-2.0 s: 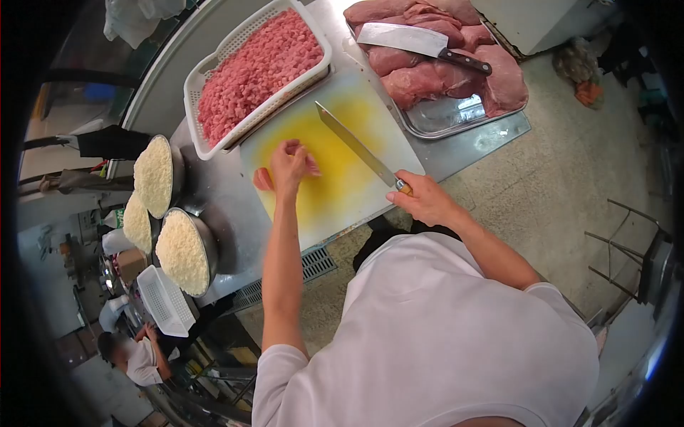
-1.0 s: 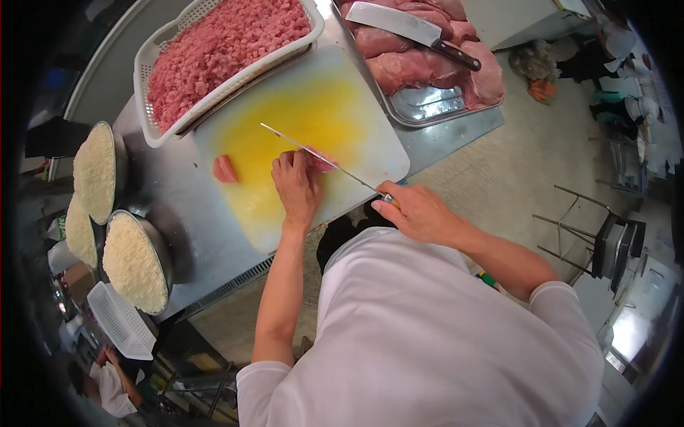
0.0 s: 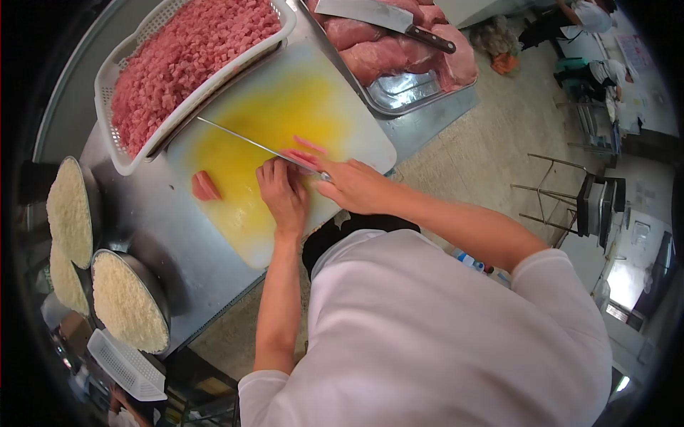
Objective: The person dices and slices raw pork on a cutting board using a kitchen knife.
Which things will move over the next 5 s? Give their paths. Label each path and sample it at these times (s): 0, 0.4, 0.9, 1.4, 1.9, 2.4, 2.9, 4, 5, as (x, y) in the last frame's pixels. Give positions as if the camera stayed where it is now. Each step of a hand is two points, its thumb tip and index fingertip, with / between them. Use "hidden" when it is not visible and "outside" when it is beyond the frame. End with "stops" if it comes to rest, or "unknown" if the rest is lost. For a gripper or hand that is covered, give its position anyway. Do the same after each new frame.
cleaver with light wooden handle: (267, 149) (261, 157) (260, 147) (298, 148) (302, 156) (264, 160) (268, 170) (322, 133) (351, 103)
small portion of raw pork: (300, 159) (298, 162) (292, 162) (312, 142) (312, 142) (312, 142) (312, 142) (322, 151) (336, 150)
small raw pork slice: (205, 187) (205, 187) (205, 187) (208, 185) (295, 171) (291, 169) (292, 172) hidden hidden
left hand: (291, 171)/(290, 162) (280, 177)/(281, 168) (277, 175)/(277, 168) (218, 185)/(207, 186) (286, 186)/(284, 167) (286, 178)/(286, 171) (283, 185)/(283, 176) (318, 147)/(285, 120) (312, 139)/(304, 123)
right hand: (321, 191)/(316, 169) (317, 199)/(322, 185) (298, 180)/(291, 153) (345, 180)/(356, 176) (358, 190)/(372, 193) (314, 187)/(314, 169) (323, 203)/(325, 187) (363, 179)/(362, 167) (402, 148)/(389, 164)

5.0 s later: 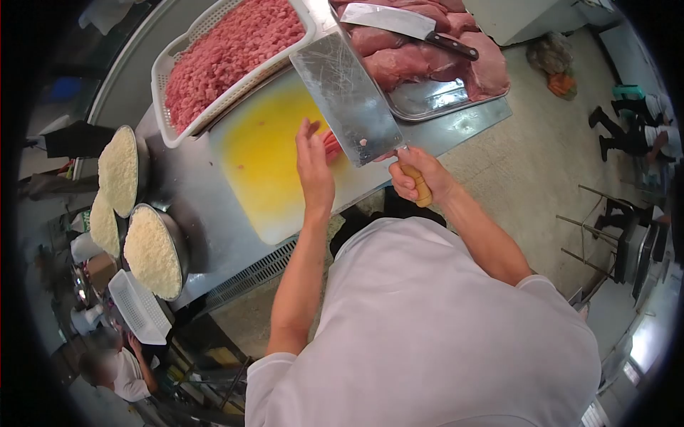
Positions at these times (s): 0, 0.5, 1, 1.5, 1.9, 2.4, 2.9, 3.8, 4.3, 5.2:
cleaver with light wooden handle: (351, 105) (357, 112) (352, 108) (343, 116) (333, 124) (325, 128) (311, 117) (305, 134) (297, 130) (298, 137)
left hand: (311, 134)/(314, 121) (319, 148)/(305, 130) (239, 160)/(237, 156) (327, 139)/(311, 122) (335, 141)/(315, 125) (328, 139)/(323, 126) (323, 138)/(319, 128) (310, 142)/(308, 133) (312, 144)/(307, 138) (303, 151)/(300, 141)
right hand: (397, 149)/(385, 164) (378, 155)/(387, 164) (375, 157)/(391, 164) (375, 161)/(380, 155) (364, 169)/(374, 170) (358, 172)/(370, 170) (342, 156)/(357, 164) (339, 174)/(352, 173) (325, 169)/(337, 164) (334, 177)/(349, 180)

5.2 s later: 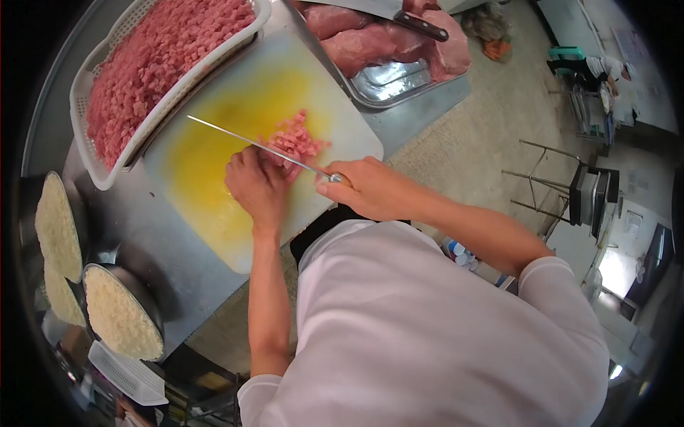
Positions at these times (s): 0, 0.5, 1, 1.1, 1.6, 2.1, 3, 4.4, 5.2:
cleaver with light wooden handle: (265, 148) (256, 143) (244, 142) (244, 142) (248, 155) (237, 154) (244, 163) (239, 187) (226, 187)
small portion of raw pork: (291, 146) (291, 149) (288, 148) (288, 149) (289, 149) (285, 150) (286, 152) (283, 157) (285, 160)
left hand: (265, 161)/(259, 149) (268, 163)/(258, 152) (284, 174)/(257, 154) (296, 180)/(261, 158) (264, 167)/(260, 162) (267, 176)/(260, 168) (266, 179)/(261, 172) (263, 201)/(260, 194) (261, 209)/(260, 201)
right hand: (322, 192)/(333, 189) (313, 179)/(317, 172) (294, 178)/(302, 170) (295, 177)/(301, 171) (301, 188)/(312, 186) (290, 190)/(303, 189) (300, 194)/(306, 185) (294, 218)/(305, 207) (279, 216)/(291, 207)

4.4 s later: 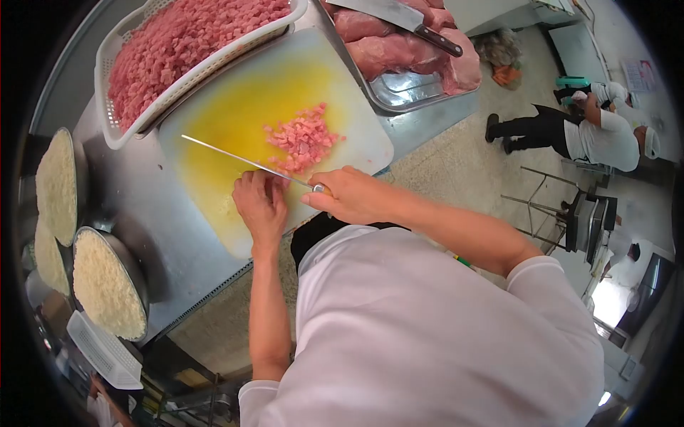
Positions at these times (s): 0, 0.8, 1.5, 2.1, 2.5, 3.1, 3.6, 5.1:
cleaver with light wooden handle: (254, 163) (242, 161) (240, 158) (337, 160) (384, 124) (301, 132) (319, 127) (355, 104)
small portion of raw pork: (301, 141) (303, 143) (303, 143) (319, 122) (321, 137) (291, 119) (129, 67) hidden
left hand: (274, 184)/(272, 176) (270, 191)/(271, 182) (262, 200)/(263, 187) (279, 117)/(262, 87) (331, 152)/(316, 108) (305, 113)/(278, 95) (138, 33)/(141, 25) (163, 24)/(155, 19)
right hand: (304, 200)/(315, 194) (290, 196)/(302, 192) (291, 195)/(305, 199) (395, 198)/(399, 188) (420, 177)/(411, 174) (336, 183)/(333, 192) (359, 199)/(347, 187) (394, 161)/(389, 158)

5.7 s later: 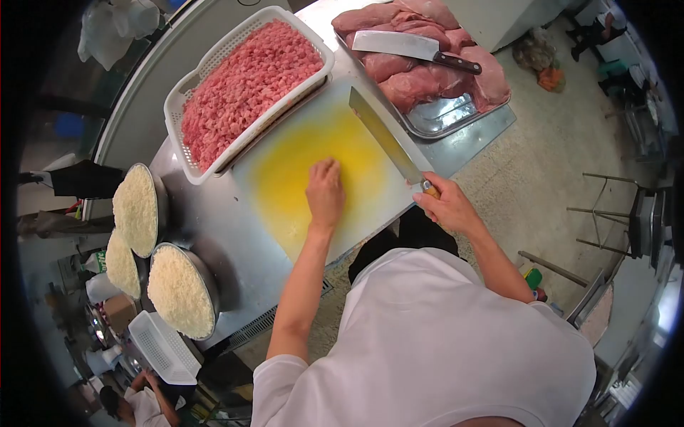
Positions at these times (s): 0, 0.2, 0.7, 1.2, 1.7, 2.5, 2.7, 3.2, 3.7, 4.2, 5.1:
cleaver with light wooden handle: (389, 142) (381, 150) (346, 123) (380, 167) (375, 160) (365, 157) stops
knife with dark riveted handle: (410, 46) (410, 46) (410, 46) (410, 46) (410, 46) (409, 48) (448, 54) (497, 79) (480, 70) (480, 87) (412, 34)
oblong raw pork chunk: (408, 88) (408, 88) (408, 88) (408, 88) (408, 88) (408, 88) (408, 88) (408, 88) (408, 88) (413, 103) (295, 190)
rounded raw pork chunk: (450, 79) (450, 79) (450, 79) (450, 79) (450, 79) (450, 79) (450, 79) (452, 67) (441, 68) (444, 75) (444, 75)
left hand: (335, 174)/(336, 163) (340, 191)/(344, 183) (327, 206)/(331, 199) (209, 110)/(210, 106) (303, 127)/(306, 121) (387, 121)/(383, 107) (425, 86)/(421, 73) (493, 57)/(487, 64) (469, 54)/(465, 52) (431, 108)/(405, 92) (312, 195)/(281, 186)
right hand: (415, 197)/(412, 184) (411, 208)/(408, 190) (394, 179)/(386, 150) (421, 223)/(419, 194) (414, 210)/(420, 196) (453, 70)/(454, 54) (486, 77)/(482, 70) (529, 96)/(522, 104) (513, 61)/(510, 74) (529, 103)/(521, 108) (424, 202)/(410, 175)

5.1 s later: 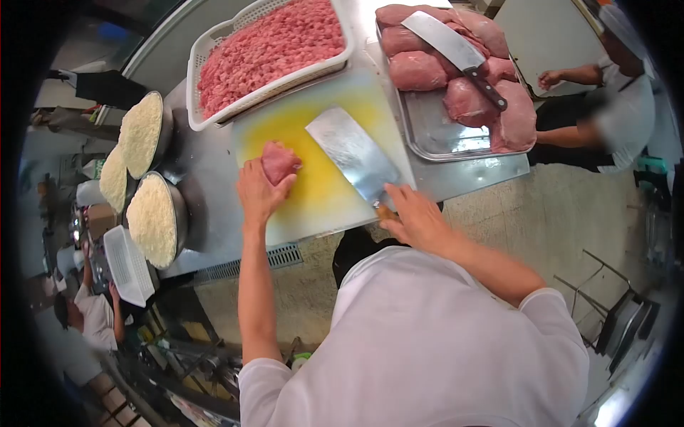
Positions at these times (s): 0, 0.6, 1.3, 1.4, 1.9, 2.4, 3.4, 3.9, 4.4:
cleaver with light wooden handle: (355, 159) (313, 152) (287, 158) (278, 155) (262, 172) (263, 165) (274, 174) (264, 176) (270, 184)
oblong raw pork chunk: (279, 163) (277, 165) (290, 180) (285, 181) (270, 192) stops
left hand: (290, 174)/(264, 157) (262, 172)/(260, 159) (281, 185)/(275, 168) (278, 188)/(272, 172) (259, 198)/(253, 181) stops
right hand: (389, 221)/(386, 189) (327, 215)/(334, 204) (296, 194)/(315, 202) (289, 187)/(309, 195) (277, 199)/(291, 193) (274, 188)/(291, 181) (290, 210)/(307, 205) (278, 203)/(295, 200) (274, 214)/(296, 211)

